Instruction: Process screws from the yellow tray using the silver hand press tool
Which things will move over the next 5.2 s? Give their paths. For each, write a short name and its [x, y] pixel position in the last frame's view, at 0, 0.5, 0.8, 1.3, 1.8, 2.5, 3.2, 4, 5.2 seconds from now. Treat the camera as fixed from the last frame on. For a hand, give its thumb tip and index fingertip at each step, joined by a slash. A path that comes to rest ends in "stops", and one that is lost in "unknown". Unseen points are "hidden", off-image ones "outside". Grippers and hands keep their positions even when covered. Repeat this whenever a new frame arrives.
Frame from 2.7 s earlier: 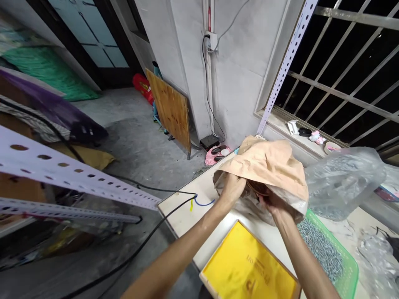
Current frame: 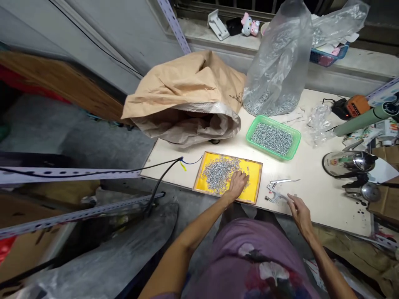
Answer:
left hand: [246, 178]/[249, 178] [241, 178]/[244, 181] [260, 189]/[261, 190] [269, 193]/[268, 195] [269, 194]/[270, 196] [269, 194]/[268, 196] [267, 197]/[267, 199] [281, 194]/[285, 187] [283, 214]/[286, 203]
right hand: [289, 200]/[285, 194] [297, 204]/[291, 198] [288, 201]/[283, 199] [289, 198]/[286, 200] unknown

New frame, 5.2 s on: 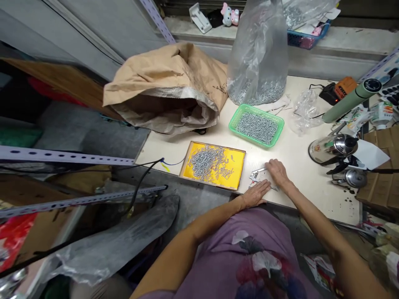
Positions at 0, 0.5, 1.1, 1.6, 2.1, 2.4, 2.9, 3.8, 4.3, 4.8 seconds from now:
silver hand press tool: [260, 177] [256, 177] [259, 178] [261, 177] [261, 177] [261, 178] [260, 180] [268, 181] [261, 176] [259, 175]
left hand: [266, 201]/[270, 190] [227, 163]/[230, 164] [244, 172]/[244, 174] [255, 182]/[253, 186] [255, 186]/[254, 188] [255, 187]/[254, 189] [255, 186]/[253, 189] [266, 182]/[268, 181] [268, 205]/[273, 192] [242, 181]/[242, 182]
right hand: [268, 169]/[265, 169] [248, 175]/[245, 176] [267, 184]/[266, 183] [272, 182]/[271, 184] [272, 184]/[270, 183] [267, 185]/[266, 164] [269, 183]/[268, 171] [273, 183]/[271, 182] [276, 169]/[274, 169] [251, 180]/[251, 182]

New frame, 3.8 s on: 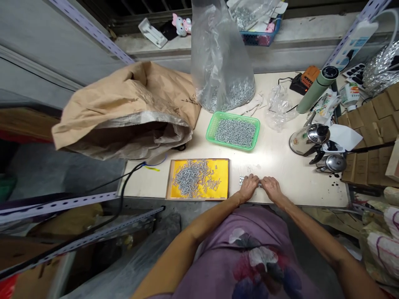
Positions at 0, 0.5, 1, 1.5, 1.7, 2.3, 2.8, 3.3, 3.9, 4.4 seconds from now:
silver hand press tool: [257, 183] [249, 179] [247, 179] [241, 184] [241, 186] [247, 180] stops
left hand: [256, 183]/[258, 181] [261, 205]/[265, 191] [230, 188]/[231, 189] [211, 168]/[214, 170] [217, 175]/[217, 177] [241, 182]/[241, 186] [247, 184]/[245, 188] [244, 187]/[245, 190] stops
right hand: [263, 183]/[261, 182] [263, 169]/[261, 169] [240, 185]/[242, 187] [240, 177]/[238, 179] [236, 156]/[235, 150] [260, 186]/[259, 186] [264, 183]/[263, 185] [263, 184]/[262, 183] [261, 182]/[257, 165] [261, 184]/[258, 166]

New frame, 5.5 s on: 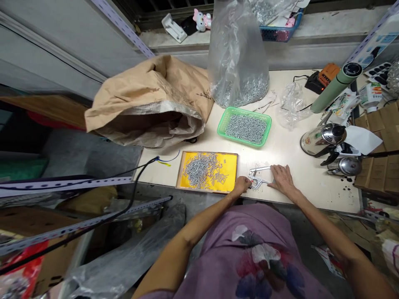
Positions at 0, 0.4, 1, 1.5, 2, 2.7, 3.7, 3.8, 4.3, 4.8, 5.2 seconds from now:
silver hand press tool: [257, 177] [256, 179] [258, 180] [264, 180] [266, 179] [255, 177] stops
left hand: [250, 183]/[250, 185] [251, 184]/[251, 187] [251, 184]/[250, 184] [265, 181]/[268, 176] [265, 179]/[267, 178] [264, 192]/[270, 190] [226, 176]/[228, 178] [226, 175]/[228, 177] [246, 181]/[247, 183] stops
right hand: [267, 182]/[269, 166] [267, 183]/[269, 165] [268, 183]/[267, 170] [269, 184]/[268, 176] [272, 180]/[269, 178] [261, 169]/[258, 169] [246, 139]/[248, 131] [251, 152]/[251, 148] [268, 183]/[267, 183] stops

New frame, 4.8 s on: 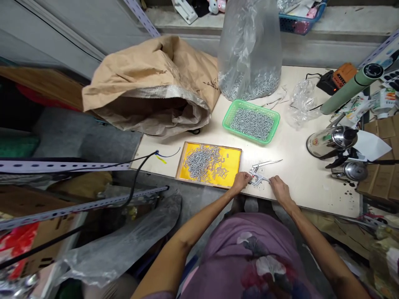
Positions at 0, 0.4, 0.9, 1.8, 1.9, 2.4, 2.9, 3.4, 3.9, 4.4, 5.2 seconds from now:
left hand: [251, 177]/[251, 180] [251, 178]/[251, 181] [251, 180]/[251, 182] [263, 178]/[268, 169] [264, 175]/[269, 169] [266, 178]/[265, 179] [263, 187]/[264, 186] [252, 192]/[256, 190] [224, 169]/[226, 172] [228, 167]/[229, 169] [251, 181]/[250, 184]
right hand: [270, 182]/[270, 183] [271, 181]/[270, 183] [269, 180]/[270, 163] [270, 178]/[269, 168] [271, 177]/[269, 170] [274, 179]/[269, 181] [275, 171]/[273, 170] [251, 176]/[250, 177] [245, 152]/[241, 148] [268, 181]/[266, 177] [269, 185]/[268, 188]

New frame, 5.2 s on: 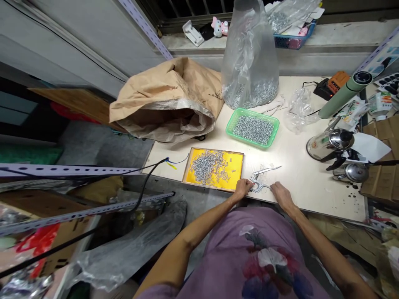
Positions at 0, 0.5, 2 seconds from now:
silver hand press tool: [259, 180] [260, 180] [268, 183]
left hand: [253, 184]/[252, 187] [255, 186]/[254, 190] [270, 186]/[269, 182]

